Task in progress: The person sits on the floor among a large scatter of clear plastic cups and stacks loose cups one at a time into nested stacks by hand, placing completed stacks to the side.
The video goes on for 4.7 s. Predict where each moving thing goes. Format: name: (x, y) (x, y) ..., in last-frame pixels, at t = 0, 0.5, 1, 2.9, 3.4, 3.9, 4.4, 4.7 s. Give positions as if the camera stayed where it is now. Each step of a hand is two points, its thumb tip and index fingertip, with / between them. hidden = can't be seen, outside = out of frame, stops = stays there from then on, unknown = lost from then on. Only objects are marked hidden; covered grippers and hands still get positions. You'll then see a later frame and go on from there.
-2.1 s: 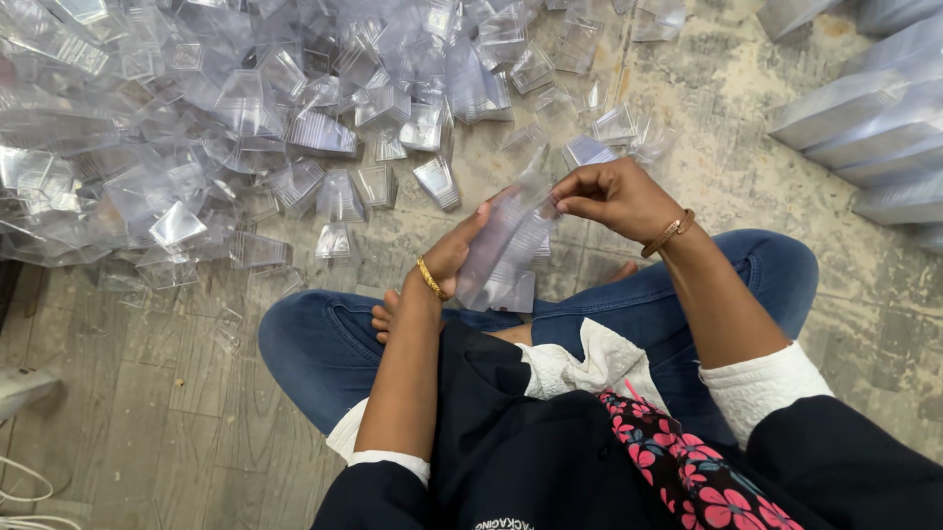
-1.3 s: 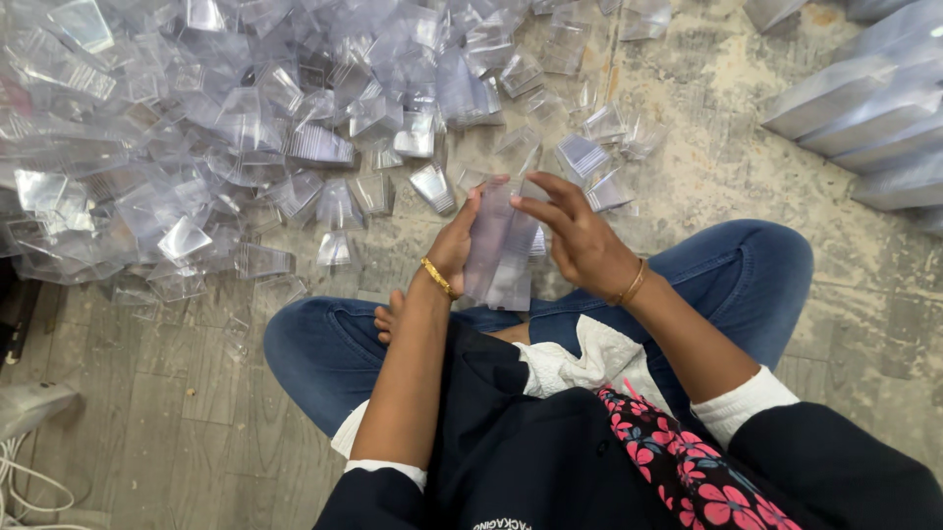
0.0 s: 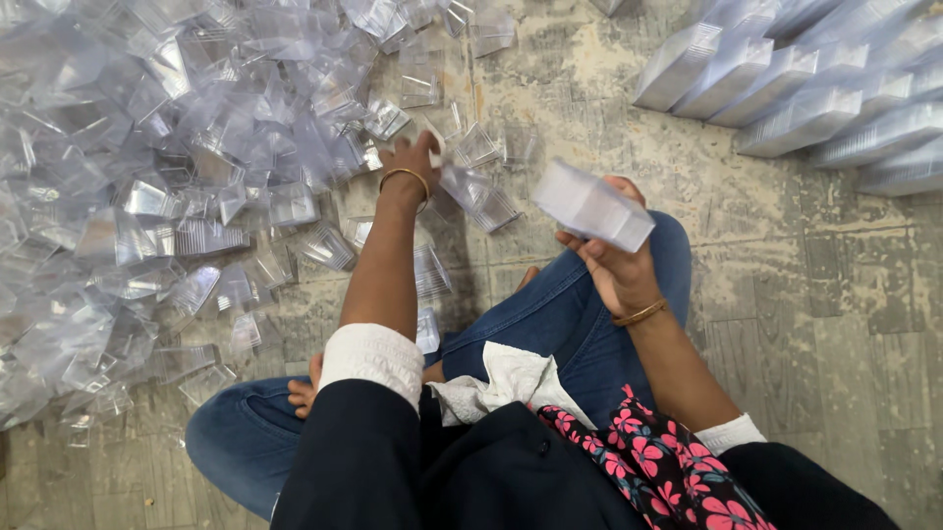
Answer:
stack of clear plastic cups: (592, 206) (540, 196) (757, 200) (764, 62) hidden hidden hidden hidden
left hand: (444, 168)/(437, 141) (525, 210)/(512, 175) (699, 198)/(683, 124) (641, 105)/(601, 63) (337, 218)/(311, 179) (323, 235)/(287, 195) (327, 239)/(295, 204) (326, 244)/(297, 212)
right hand: (593, 247)/(614, 179) (518, 223)/(551, 162) (729, 212)/(760, 192) (774, 46)/(841, 42) (671, 55)/(645, 26) (647, 74)/(663, 54) outside outside

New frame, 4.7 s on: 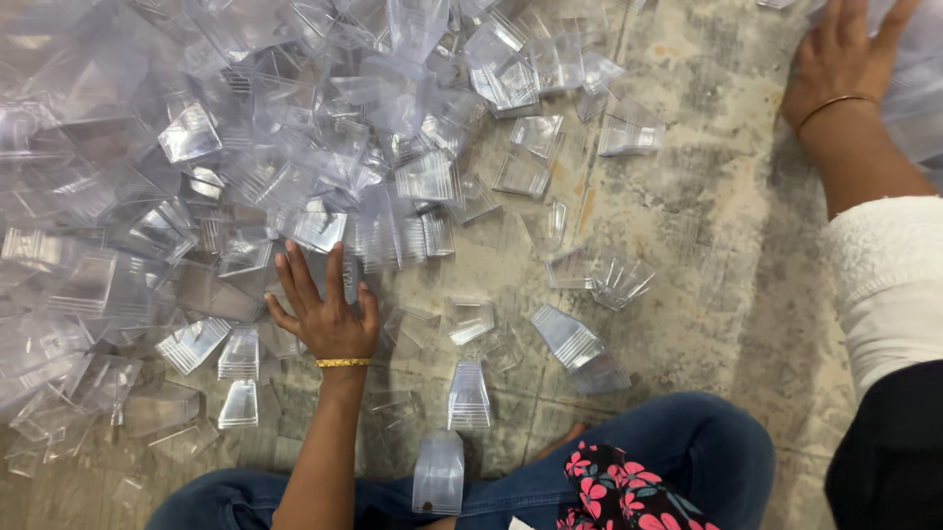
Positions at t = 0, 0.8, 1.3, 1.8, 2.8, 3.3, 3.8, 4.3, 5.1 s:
clear plastic cup with black mark: hidden hidden hidden hidden hidden hidden (471, 428) (431, 473) (414, 441)
left hand: (360, 287)/(338, 246) (366, 293)/(343, 254) outside outside (403, 220)/(401, 161) (393, 430)/(383, 393) (454, 482)/(454, 427) (437, 488)/(435, 443) (416, 463)/(409, 408)
right hand: (814, 65)/(825, 13) (847, 107)/(881, 84) outside outside (569, 190)/(594, 128) (530, 309)/(540, 285) (503, 385)/(495, 382) (538, 357)/(531, 342) (490, 463)/(488, 397)

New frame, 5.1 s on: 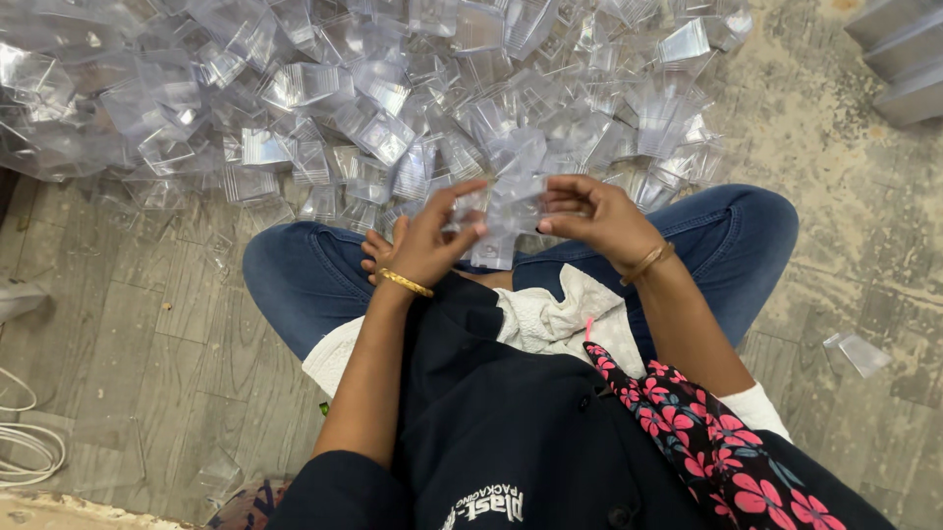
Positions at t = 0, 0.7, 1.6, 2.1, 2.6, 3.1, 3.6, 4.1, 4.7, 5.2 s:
short stack of clear cups with dark spot: (494, 250) (461, 247) (779, 212) hidden hidden hidden hidden hidden hidden hidden
clear plastic cup: (862, 353) (862, 353) (862, 353) (862, 353) (862, 353) (862, 353) (862, 353) (862, 353) (862, 353) (826, 380)
few nested clear plastic cups: hidden hidden hidden hidden hidden outside outside (742, 316) (716, 319) (711, 326)
clear plastic cup: hidden hidden hidden hidden hidden outside outside outside (845, 322) outside
left hand: (480, 227)/(476, 182) (408, 183)/(375, 143) (420, 170)/(400, 130) (420, 180)/(406, 138) (396, 186)/(389, 149) (388, 186)/(380, 145) (810, 281)/(841, 256) (778, 294)/(768, 307) (757, 322)/(745, 295) (780, 278)/(788, 278)
right hand: (542, 232)/(540, 188) (464, 275)/(455, 222) (812, 242)/(801, 195) unknown

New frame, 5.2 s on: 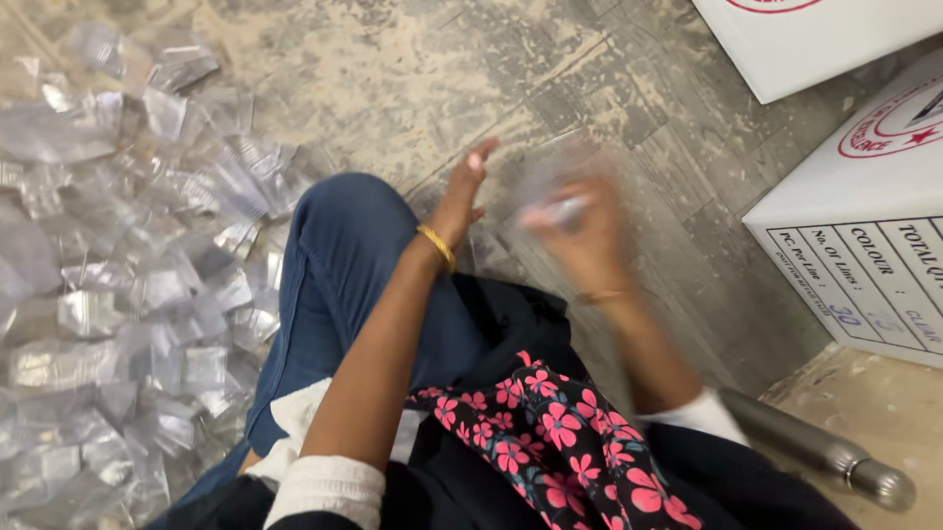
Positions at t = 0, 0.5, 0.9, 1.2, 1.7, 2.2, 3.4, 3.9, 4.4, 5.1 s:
stack of clear plastic cups: hidden hidden hidden (276, 324) (182, 399) (205, 401) (138, 421) (147, 411) (153, 404) (189, 378)
left hand: (475, 159)/(492, 142) (482, 139)/(503, 135) (352, 207)/(374, 182) (227, 325)/(233, 273) (125, 409)/(150, 381) (154, 397)/(183, 355) (51, 459)/(96, 375) (76, 445)/(109, 393) (81, 426)/(116, 383) (169, 369)/(166, 351)
right hand: (527, 218)/(552, 194) (668, 210)/(687, 165) (485, 144)/(480, 143) (273, 286)/(260, 279) (224, 247)/(210, 235) (197, 286)/(185, 287) (91, 371)/(123, 369) (50, 319)/outside (130, 270)/outside (181, 361)/(172, 324)

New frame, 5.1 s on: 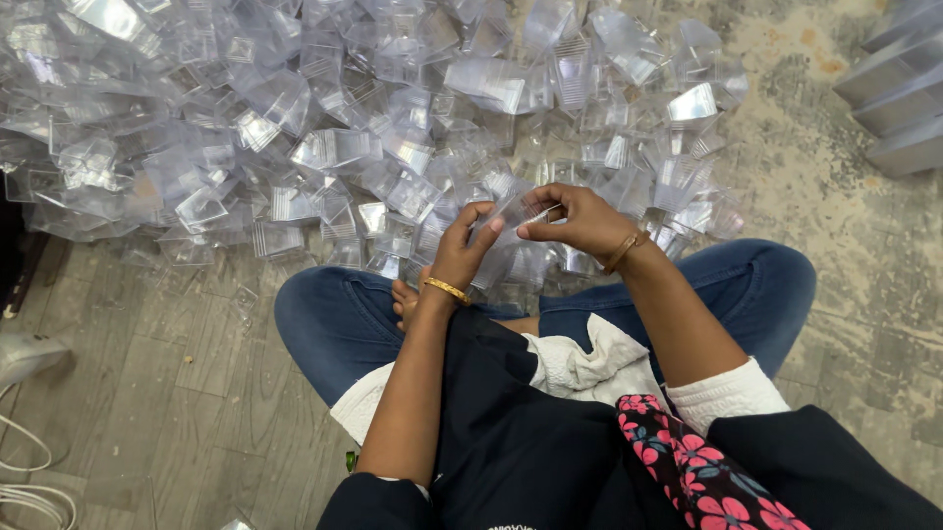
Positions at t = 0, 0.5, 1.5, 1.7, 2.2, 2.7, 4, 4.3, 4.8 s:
stack of clear plastic cups: (497, 243) (510, 255) (511, 254) (478, 255) (405, 237) (462, 249) (395, 199) (405, 226) (398, 276)
few nested clear plastic cups: hidden hidden hidden (659, 191) (686, 194) (629, 200) (654, 212) stops
left hand: (499, 226)/(498, 213) (516, 241)/(506, 224) (502, 205)/(505, 207) (462, 200)/(469, 207) (365, 189)/(381, 198) (459, 194)/(456, 198) (356, 147)/(375, 159) (369, 173)/(389, 185) (361, 225)/(382, 231)
right hand: (525, 234)/(526, 205) (550, 243)/(537, 220) (656, 176)/(691, 141) (646, 205)/(663, 189) (677, 208)/(709, 175) (649, 216)/(646, 190) (670, 227)/(667, 205) stops

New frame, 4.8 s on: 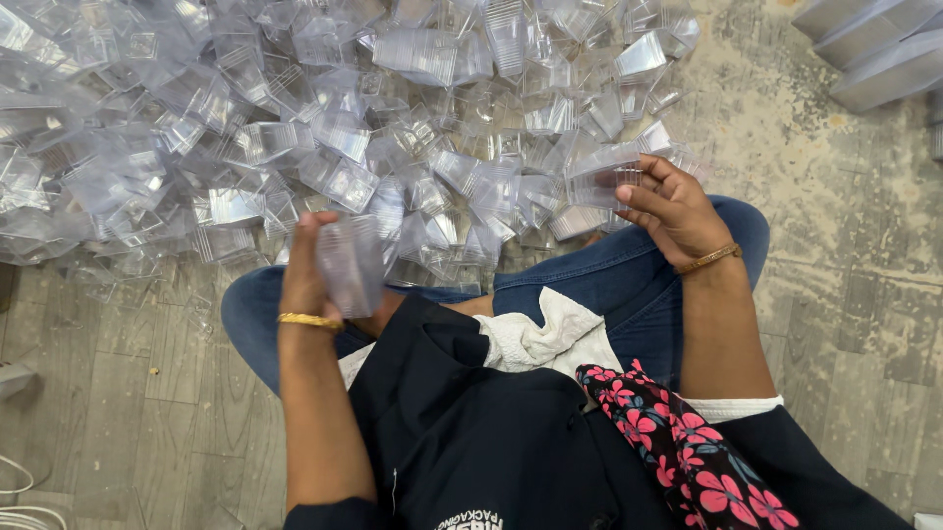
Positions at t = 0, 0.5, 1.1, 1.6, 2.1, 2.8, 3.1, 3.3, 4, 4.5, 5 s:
stack of clear plastic cups: (351, 265) (208, 301) (304, 267) (409, 258) (467, 268) (459, 268) (494, 274) (457, 258) (447, 251) (438, 241) (658, 122)
few nested clear plastic cups: (606, 175) (607, 173) (600, 175) (583, 179) hidden hidden hidden hidden hidden hidden hidden
clear plastic cup: hidden hidden hidden hidden (603, 164) (569, 168) (518, 233) hidden hidden hidden hidden
clear plastic cup: hidden hidden hidden hidden hidden hidden hidden (605, 128) (563, 156) hidden hidden
left hand: (302, 218)/(330, 220) (124, 307)/(169, 271) (240, 227)/(279, 224) (391, 206)/(404, 204) (464, 223)/(481, 211) (455, 213)/(470, 214) (494, 226)/(505, 200) (444, 202)/(463, 192) (445, 201)/(455, 179) (396, 181)/(435, 172) (414, 203)/(382, 160)
right hand: (626, 191)/(620, 161) (628, 188)/(624, 160) (618, 190)/(612, 166) (610, 185)/(600, 168) (538, 214)/(529, 218) (592, 159)/(585, 160) (528, 220)/(524, 215) (597, 143)/(594, 135) (581, 130)/(571, 116) (480, 255)/(423, 220) (660, 154)/(687, 123)

